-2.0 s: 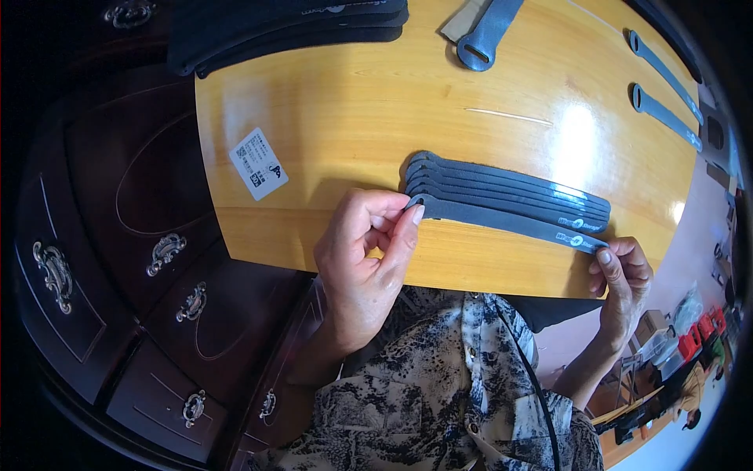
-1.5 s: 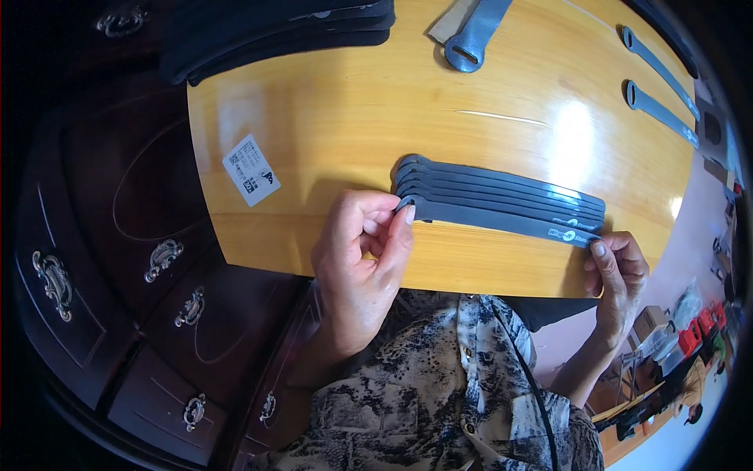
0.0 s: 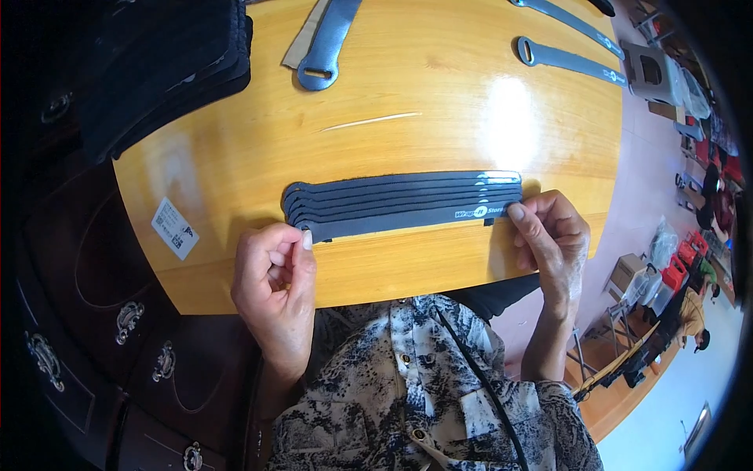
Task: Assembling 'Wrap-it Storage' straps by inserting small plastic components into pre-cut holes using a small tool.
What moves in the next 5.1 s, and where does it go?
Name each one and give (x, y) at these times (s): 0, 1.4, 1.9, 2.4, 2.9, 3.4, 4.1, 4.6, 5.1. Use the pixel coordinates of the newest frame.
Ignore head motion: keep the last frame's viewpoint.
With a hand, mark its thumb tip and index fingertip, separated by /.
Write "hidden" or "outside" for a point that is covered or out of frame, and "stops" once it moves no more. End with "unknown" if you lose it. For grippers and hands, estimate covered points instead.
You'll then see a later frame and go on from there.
gray Wrap-it strap: (406, 219) (397, 187) stops
gray Wrap-it strap: (575, 62) (575, 62) (555, 107) (441, 245) (395, 222) (396, 212) (395, 211) stops
left hand: (305, 238)/(296, 236) (375, 250)/(387, 195) (385, 252)/(403, 221) (392, 267)/(383, 224) (306, 226)/(300, 217) (308, 215)/(295, 208) (310, 215)/(296, 214) (313, 215)/(296, 211) (301, 213)/(287, 209)
right hand: (516, 207)/(521, 216) (549, 91)/(553, 74) (552, 112)/(560, 106) (458, 244)/(465, 230) (501, 221)/(501, 219) (524, 206)/(526, 209) (522, 204)/(522, 209) (521, 202)/(522, 208) (511, 195)/(513, 201)

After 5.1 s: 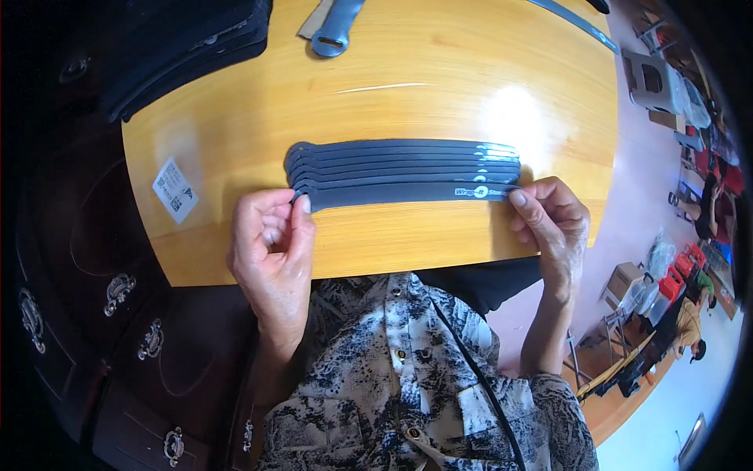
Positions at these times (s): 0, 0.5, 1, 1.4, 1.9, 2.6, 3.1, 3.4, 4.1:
gray Wrap-it strap: (406, 193) (409, 190) (406, 191) (421, 181) stops
gray Wrap-it strap: (571, 16) (571, 16) (571, 16) (571, 16) (571, 16) (557, 40) (536, 109) (416, 240) (407, 211)
left hand: (305, 202)/(290, 197) (301, 203)/(291, 201) (295, 204)/(289, 201) (302, 211)/(297, 196) (391, 243)/(395, 179) (377, 240)/(401, 191) (416, 254)/(425, 216) (371, 248)/(368, 217) (308, 219)/(305, 204)
right hand: (518, 192)/(520, 199) (511, 187)/(515, 195) (510, 182)/(522, 189) (510, 182)/(519, 189) (524, 148)/(515, 180) (566, 72)/(571, 63) (548, 130)/(551, 123) (461, 245)/(467, 228) (504, 222)/(504, 217)

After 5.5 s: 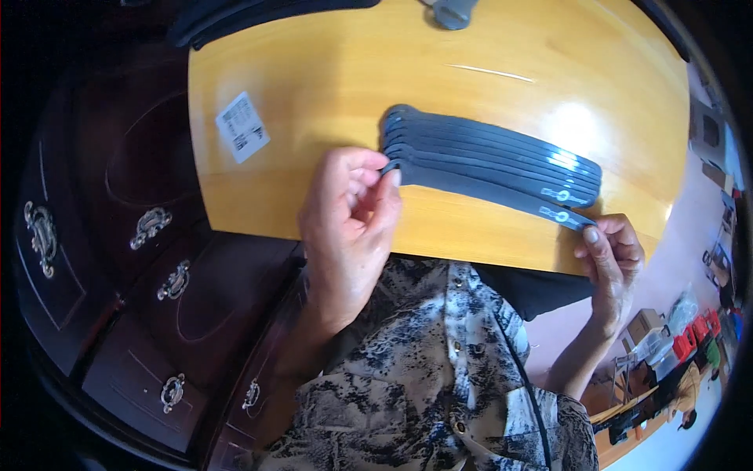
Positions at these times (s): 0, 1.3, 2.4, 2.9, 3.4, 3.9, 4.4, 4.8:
gray Wrap-it strap: (454, 9) (454, 9) (454, 9) (454, 9) (454, 9) (454, 9) outside outside
thin wooden pick: (492, 72) (492, 72) (492, 72) (492, 72) (492, 72) (492, 72) (492, 72) (572, 106)
left hand: (396, 175)/(382, 163) (382, 178)/(367, 186) (376, 185)/(379, 162) (466, 231)/(482, 159) (440, 217)/(448, 138) (436, 169)/(424, 95) (458, 51)/(441, 29) (440, 30)/(423, 20)
right hand: (591, 227)/(591, 229) (585, 213)/(587, 221) (576, 211)/(582, 220) (543, 156)/(530, 190) (586, 155)/(570, 188) (530, 177)/(555, 110) (509, 84)/(516, 75) (568, 121)/(575, 123)

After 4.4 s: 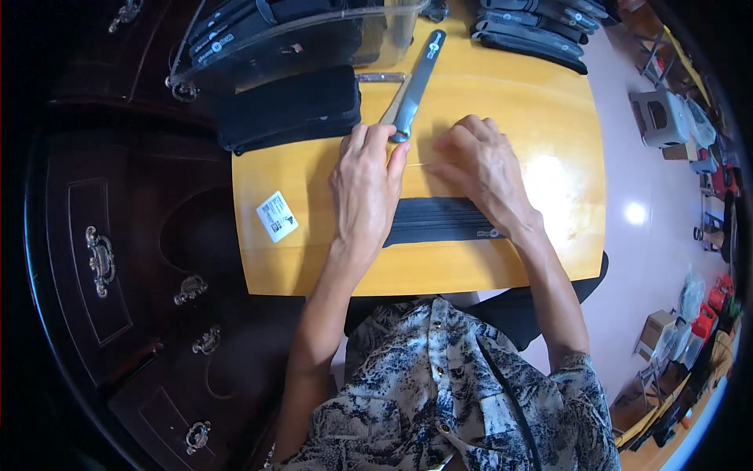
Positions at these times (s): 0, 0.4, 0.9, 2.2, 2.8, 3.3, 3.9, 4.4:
gray Wrap-it strap: (418, 85) (416, 86) (538, 197) (535, 212) (524, 207) (517, 205) (503, 245) (503, 263)
thin wooden pick: (424, 164) (484, 167) (556, 274) (559, 269) (549, 264) (543, 261) (540, 260) (538, 258)
left hand: (404, 151)/(391, 137) (393, 133)/(380, 128) (506, 269)/(485, 261) (522, 238)/(525, 232) (518, 228)/(518, 221) (519, 232)/(516, 221) (517, 249)/(516, 229) (515, 251)/(514, 237)
right hand: (445, 164)/(449, 155) (493, 177)/(500, 176) (542, 277)/(542, 272) (530, 276)/(538, 261) (535, 280)/(542, 267) (530, 280)/(539, 265) (523, 283)/(536, 261) (524, 276)/(531, 260)

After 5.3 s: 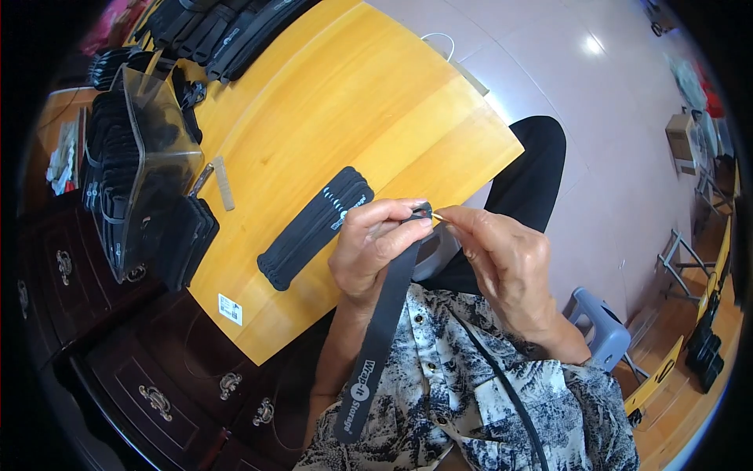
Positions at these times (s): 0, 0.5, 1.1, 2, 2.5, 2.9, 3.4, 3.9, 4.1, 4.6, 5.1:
gray Wrap-it strap: (384, 324) (353, 309) (310, 208) (294, 166) (345, 118) (334, 177) (330, 163) (332, 151) (326, 159) (323, 147) (275, 170)
thin wooden pick: (438, 217) (437, 210) (431, 183) (428, 202) hidden hidden hidden hidden hidden (418, 195) (341, 108)
left hand: (426, 234)/(428, 223) (422, 228)/(421, 212) (415, 190)/(406, 178) (417, 209)/(419, 198) (413, 188)/(403, 183) (417, 209)/(419, 191) (414, 208)/(414, 197) (409, 198)/(407, 197) (408, 197)/(409, 196) (401, 201)/(407, 202) (349, 221)/(352, 219)
right hand: (457, 231)/(454, 215) (454, 216)/(444, 208) (442, 204)/(439, 182) (452, 209)/(446, 192) (445, 214)/(442, 197) (443, 216)/(438, 198) (436, 217)/(432, 200) (429, 204)/(427, 189) (430, 197)/(431, 190) (425, 196)/(423, 196) (357, 106)/(359, 99)

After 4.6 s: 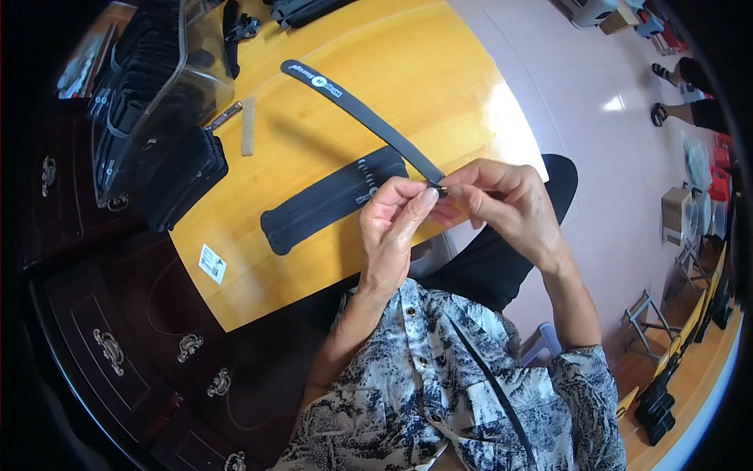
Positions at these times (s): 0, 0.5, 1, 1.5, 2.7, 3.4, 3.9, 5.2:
gray Wrap-it strap: (371, 119) (310, 125) (286, 135) (311, 121) (412, 217) (634, 58) (410, 14) (215, 165)
gray Wrap-it strap: hidden hidden hidden hidden (445, 260) (384, 271) (355, 204) (379, 277)
thin wooden pick: (453, 190) (393, 90) (369, 77) stops
left hand: (429, 192)/(433, 194) (376, 197)/(377, 196) (360, 191)/(359, 191) (384, 237)/(385, 235) (459, 282)/(452, 298) (417, 318)/(402, 325) (349, 290)/(326, 301) (229, 443)/(225, 461)
right hand: (458, 192)/(451, 192) (408, 93)/(410, 88) (362, 189)/(398, 174) (395, 244)/(423, 235) (449, 346)/(455, 239) (649, 60)/(644, 53) (373, 47)/(370, 35) (379, 291)/(390, 276)

